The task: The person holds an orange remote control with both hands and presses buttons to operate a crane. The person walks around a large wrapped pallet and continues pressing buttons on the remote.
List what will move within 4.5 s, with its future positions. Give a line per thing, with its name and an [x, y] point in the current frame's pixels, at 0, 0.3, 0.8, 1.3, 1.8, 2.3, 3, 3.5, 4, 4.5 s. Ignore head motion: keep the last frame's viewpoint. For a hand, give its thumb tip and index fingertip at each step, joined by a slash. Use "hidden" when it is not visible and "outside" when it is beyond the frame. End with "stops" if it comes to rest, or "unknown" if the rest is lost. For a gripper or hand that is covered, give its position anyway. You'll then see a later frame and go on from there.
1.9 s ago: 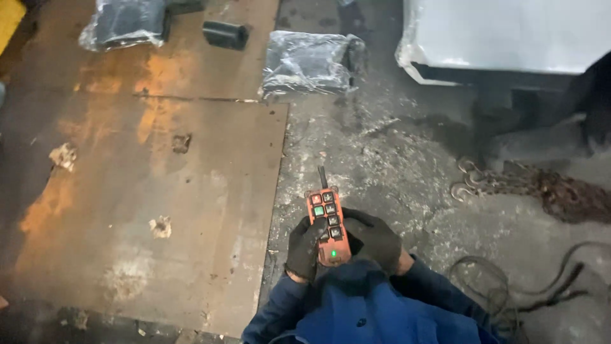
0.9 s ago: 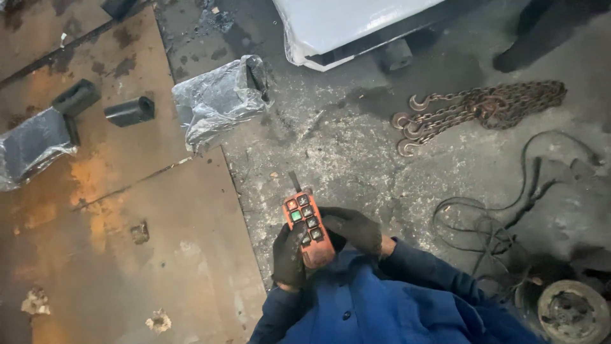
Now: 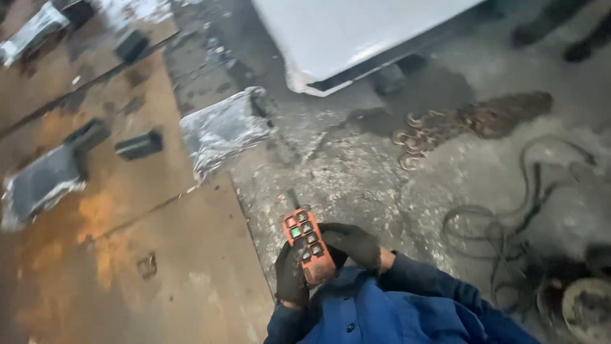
right hand: [327, 237]/[316, 229] [328, 239]/[318, 231] [329, 240]/[317, 233] [325, 238]/[314, 229] [324, 239]/[314, 231] [322, 238]/[313, 234] [319, 239]/[311, 229] [317, 237]/[310, 229] [315, 245]/[307, 234] [310, 245]/[303, 235]

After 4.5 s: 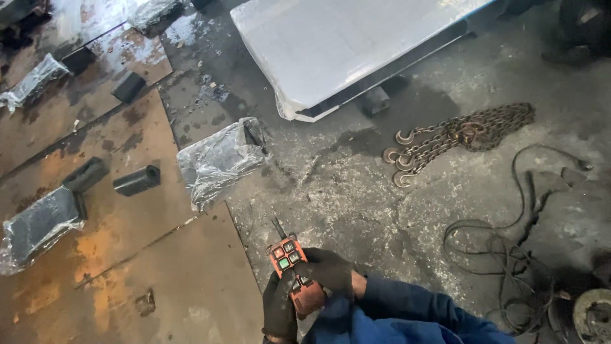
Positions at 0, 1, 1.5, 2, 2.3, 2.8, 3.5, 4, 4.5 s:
orange remote control: [297, 275] [297, 275] [294, 275] [300, 277] [299, 280] [299, 277] [306, 275] [307, 273] [310, 266]
left hand: [287, 273]/[293, 263] [286, 276]/[291, 265] [285, 275]/[290, 265] [290, 278]/[294, 269] [290, 280]/[295, 272] [293, 279]/[294, 271] [298, 276]/[300, 272] [299, 272]/[301, 266] [300, 262]/[303, 259]
right hand: [298, 267]/[291, 258] [301, 268]/[293, 259] [298, 267]/[290, 259] [304, 271]/[296, 261] [304, 273]/[296, 262] [303, 272]/[294, 258] [312, 269]/[303, 255] [314, 265]/[305, 253] [313, 257]/[305, 251]

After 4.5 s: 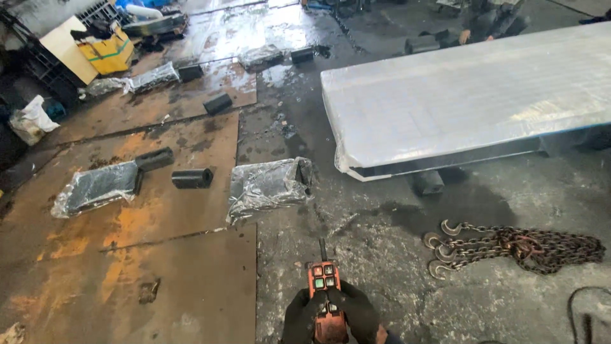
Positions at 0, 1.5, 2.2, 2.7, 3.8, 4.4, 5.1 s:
orange remote control: [327, 301] [324, 300] [338, 297] [335, 293] [343, 286] [375, 278] [267, 289]
left hand: [318, 293]/[321, 293] [314, 294]/[319, 290] [332, 295]/[336, 295] [326, 287]/[333, 286] [336, 282]/[339, 280] [369, 277]/[369, 281] [261, 288]/[268, 290]
right hand: [333, 292]/[326, 284] [331, 294]/[326, 285] [344, 290]/[340, 281] [340, 290]/[339, 278] [349, 281]/[343, 272] [380, 269]/[368, 268] [272, 294]/[262, 284]

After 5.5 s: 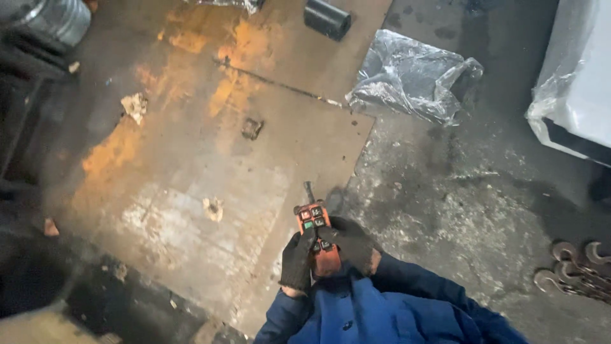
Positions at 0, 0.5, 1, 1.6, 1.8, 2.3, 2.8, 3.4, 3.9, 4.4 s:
orange remote control: [319, 239] [296, 188] [329, 169] [329, 163] [326, 160] [325, 161] [322, 165] [309, 159] [307, 158] [305, 155]
left hand: [310, 233]/[319, 233] [285, 184]/[294, 188] [325, 158]/[331, 163] [326, 152]/[331, 160] [324, 148]/[330, 155] [323, 151]/[327, 159] [323, 157]/[321, 165] [311, 147]/[312, 159] [309, 145]/[310, 157] [306, 144]/[311, 154]
right hand: [323, 233]/[316, 227] [298, 178]/[292, 174] [335, 162]/[334, 156] [335, 158]/[337, 152] [334, 156]/[336, 148] [333, 159]/[335, 154] [330, 164]/[335, 160] [315, 155]/[322, 154] [313, 153]/[316, 155] [310, 150]/[313, 154]

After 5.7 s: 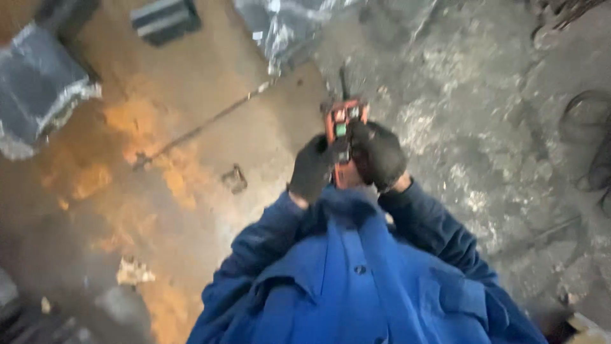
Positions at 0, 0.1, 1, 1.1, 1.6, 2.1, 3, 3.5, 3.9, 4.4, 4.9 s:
orange remote control: [347, 142] [348, 142] [358, 151] stops
left hand: [342, 142]/[346, 136] [345, 145]/[345, 144] [352, 148]/[356, 148] [352, 149]/[357, 148] [351, 152]/[355, 146] [351, 149]/[356, 147] [355, 153]/[356, 155] [355, 153]/[357, 151] [356, 152]/[358, 151] [358, 151]/[354, 151] [356, 153]/[359, 153]
right hand: [352, 143]/[350, 129] [355, 141]/[350, 131] [369, 132]/[359, 134] [363, 148]/[359, 136] [363, 150]/[359, 135] [367, 151]/[363, 139] [369, 148]/[363, 138] [372, 139]/[364, 142] [367, 149]/[366, 133] [370, 153]/[368, 137] [368, 154]/[368, 135]

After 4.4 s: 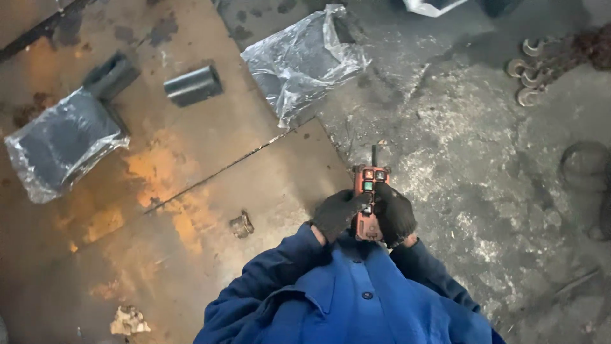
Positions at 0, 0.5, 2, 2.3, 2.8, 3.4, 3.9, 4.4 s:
right hand: [377, 201]/[375, 187] [375, 202]/[374, 184] [380, 188]/[370, 190] [378, 192]/[370, 194] [376, 200]/[375, 185] [382, 196]/[377, 184] [388, 186]/[378, 190] [389, 184]/[378, 189]

